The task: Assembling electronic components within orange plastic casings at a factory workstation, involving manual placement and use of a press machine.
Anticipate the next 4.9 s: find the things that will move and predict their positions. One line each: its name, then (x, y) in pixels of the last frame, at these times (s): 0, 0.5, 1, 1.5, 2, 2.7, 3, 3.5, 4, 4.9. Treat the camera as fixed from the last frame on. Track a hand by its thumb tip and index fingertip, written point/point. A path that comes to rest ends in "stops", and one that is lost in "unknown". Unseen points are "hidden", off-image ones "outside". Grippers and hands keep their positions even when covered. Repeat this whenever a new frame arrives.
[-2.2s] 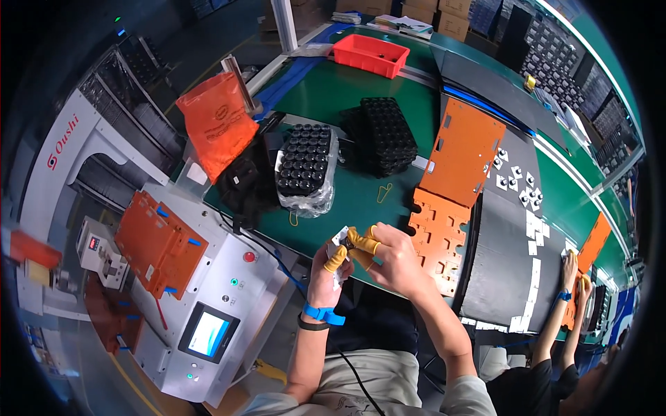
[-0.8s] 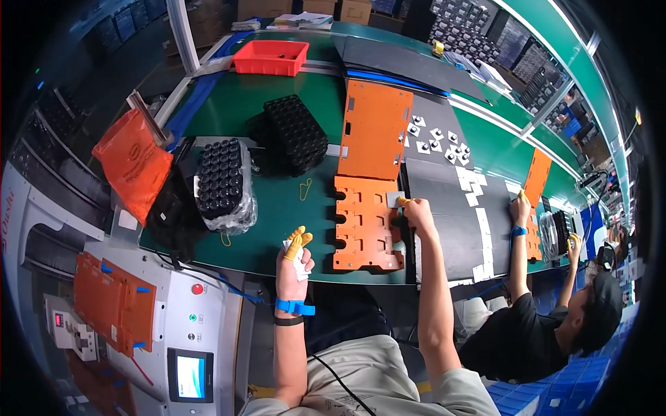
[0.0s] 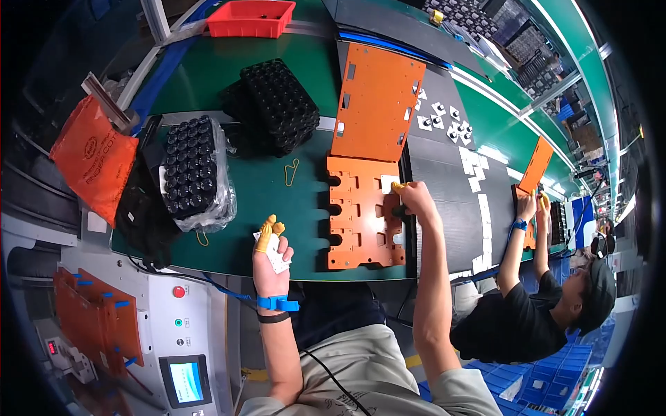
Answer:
small white square circuit board: hidden hidden (280, 251) (221, 254) (212, 263) (234, 280) (254, 270) (286, 259) (313, 246) (390, 209)
stack of white circuit boards: (274, 254) (301, 257) (275, 279) (230, 288) (225, 299) hidden hidden hidden hidden hidden
small black lens holder: hidden hidden hidden hidden (209, 256) (241, 279) (261, 272) (294, 256) hidden hidden
left hand: (264, 229)/(273, 218) (290, 234)/(310, 222) (267, 249)/(283, 237) (214, 260)/(229, 245) (208, 276)/(209, 249) (238, 284)/(235, 256) (251, 275)/(265, 255) (283, 264)/(292, 261) (316, 248)/(315, 239) (317, 238)/(325, 222)
right hand: (398, 185)/(397, 192) (395, 185)/(409, 195) (288, 266)/(280, 233) (214, 187)/(217, 171) (218, 258)/(214, 243) (261, 280)/(247, 263) (286, 279)/(275, 265) (315, 271)/(309, 257) (324, 263)/(330, 245) (397, 210)/(399, 220)

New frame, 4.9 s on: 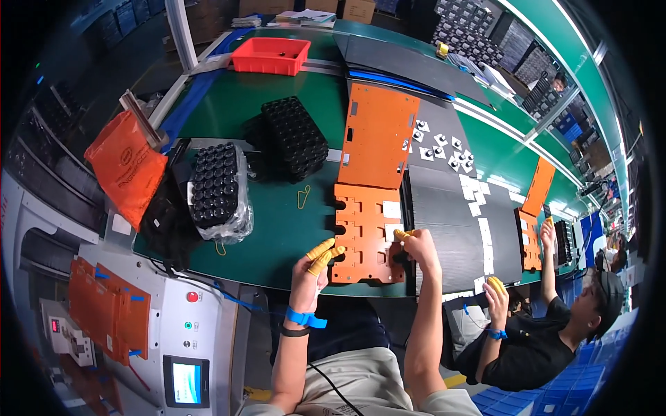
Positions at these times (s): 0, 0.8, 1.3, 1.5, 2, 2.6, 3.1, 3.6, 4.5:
small white square circuit board: hidden hidden (249, 250) (233, 256) (249, 261) (251, 274) (260, 282) (266, 286) (406, 249)
stack of white circuit boards: hidden (306, 280) (270, 284) (251, 283) hidden hidden hidden hidden hidden
small black lens holder: hidden hidden hidden hidden hidden (268, 267) (276, 278) (282, 283) hidden
left hand: (323, 253)/(331, 239) (285, 242)/(316, 248) (250, 249)/(271, 251) (235, 259)/(248, 253) (252, 265)/(255, 246) (277, 276)/(251, 258) (287, 292)/(258, 263) (293, 293)/(266, 263) (322, 252)/(326, 240)
right hand: (400, 233)/(402, 242) (317, 295)/(311, 269) (273, 255)/(264, 244) (251, 247)/(244, 239) (233, 186)/(238, 174) (277, 275)/(275, 260) (290, 287)/(283, 270) (296, 291)/(283, 270) (411, 250)/(412, 254)

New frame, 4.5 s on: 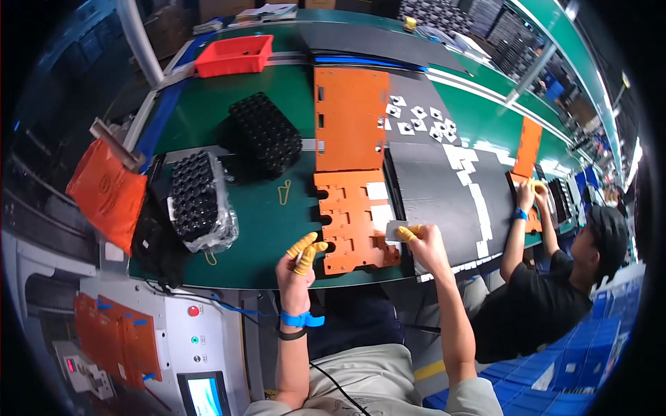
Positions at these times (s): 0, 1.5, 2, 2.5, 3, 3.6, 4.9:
small white square circuit board: hidden (231, 276) (231, 279) (224, 285) (230, 286) (254, 284) (291, 246)
small black lens holder: hidden hidden hidden (233, 283) (244, 280) (267, 275) hidden
left hand: (309, 248)/(312, 235) (228, 279)/(239, 264) (229, 283)/(237, 266) (234, 294)/(226, 264) (257, 289)/(229, 267) (275, 289)/(247, 267) (303, 249)/(296, 240)
right hand: (402, 231)/(404, 235) (218, 199)/(221, 188) (212, 188)/(222, 178) (244, 288)/(237, 276) (259, 281)/(244, 265) (280, 279)/(266, 265) (308, 253)/(310, 236)

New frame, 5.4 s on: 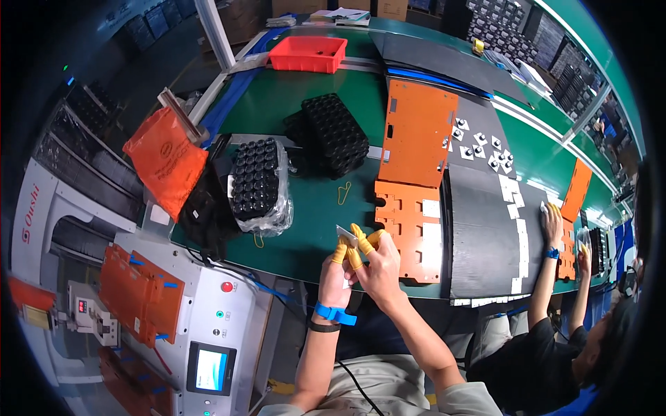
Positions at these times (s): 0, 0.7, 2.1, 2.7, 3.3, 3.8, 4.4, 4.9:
small white square circuit board: (347, 236) (372, 202) (385, 202) stops
small white square circuit board: hidden hidden (280, 250) (283, 256) (295, 261) (348, 237) (371, 232) (383, 226)
small black lens holder: hidden hidden hidden (260, 207) (304, 258) (355, 238) hidden hidden
left hand: (338, 238)/(352, 251) (367, 201)/(358, 205) (268, 252)/(294, 245) (277, 262)/(286, 244) (313, 271)/(289, 246) (348, 247)/(337, 232) (368, 227)/(354, 231) (383, 225)/(365, 231)
right hand: (353, 252)/(357, 235) (395, 260)/(403, 243) (280, 204)/(282, 190) (266, 215)/(263, 201) (318, 265)/(310, 246) (356, 249)/(359, 228) (404, 270)/(410, 249) (384, 278)/(387, 258)

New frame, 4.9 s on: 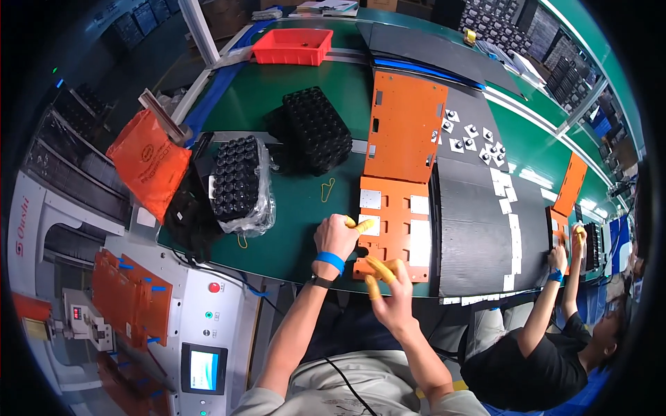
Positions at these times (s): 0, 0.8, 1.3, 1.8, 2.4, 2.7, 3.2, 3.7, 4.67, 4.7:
small white square circuit board: hidden hidden (256, 249) (245, 250) (254, 265) (266, 267) (320, 244) (347, 255) (368, 251) (367, 251)
small black lens holder: hidden hidden hidden (240, 236) (260, 258) (272, 258) hidden hidden hidden hidden
left hand: (368, 223)/(350, 229) (253, 243)/(269, 229) (246, 253)/(256, 236) (248, 264)/(236, 235) (274, 272)/(243, 248) (285, 272)/(252, 250) (320, 254)/(311, 231) (341, 252)/(335, 253) (365, 252)/(350, 258) (364, 254)/(348, 259)
right hand: (369, 279)/(371, 259) (271, 251)/(263, 237) (253, 158)/(261, 148) (248, 240)/(248, 228) (268, 263)/(269, 247) (285, 270)/(282, 253) (327, 255)/(332, 250) (377, 267)/(379, 249) (441, 110)/(437, 112) (441, 111)/(438, 111)

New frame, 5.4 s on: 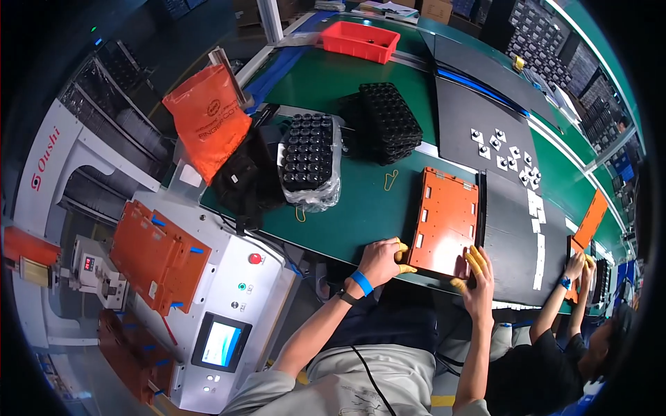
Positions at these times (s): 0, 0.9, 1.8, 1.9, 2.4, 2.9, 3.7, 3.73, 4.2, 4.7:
orange hinged fixture: (445, 223) (443, 219) (327, 210) (318, 205) (196, 215) (149, 246) stops
orange hinged fixture with white label: (154, 256) (154, 256) (148, 245) (141, 245) (166, 344) (186, 381) (190, 380) (190, 382) (217, 342) (349, 265)
left hand: (411, 269)/(404, 253) (237, 254)/(241, 246) (170, 262)/(181, 260) (155, 260)/(164, 255) (186, 395)/(170, 377) outside/(191, 410) outside/(194, 407) outside/(194, 406) (212, 401)/(205, 378) (289, 327)/(291, 284)
right hand: (458, 278)/(469, 255) (476, 266)/(467, 246) (393, 258)/(373, 228) (387, 253)/(364, 223) (220, 224)/(209, 206) (156, 246)/(150, 245) (196, 277)/(191, 279) (208, 280)/(205, 278) (252, 270)/(252, 262) (335, 297)/(328, 292)

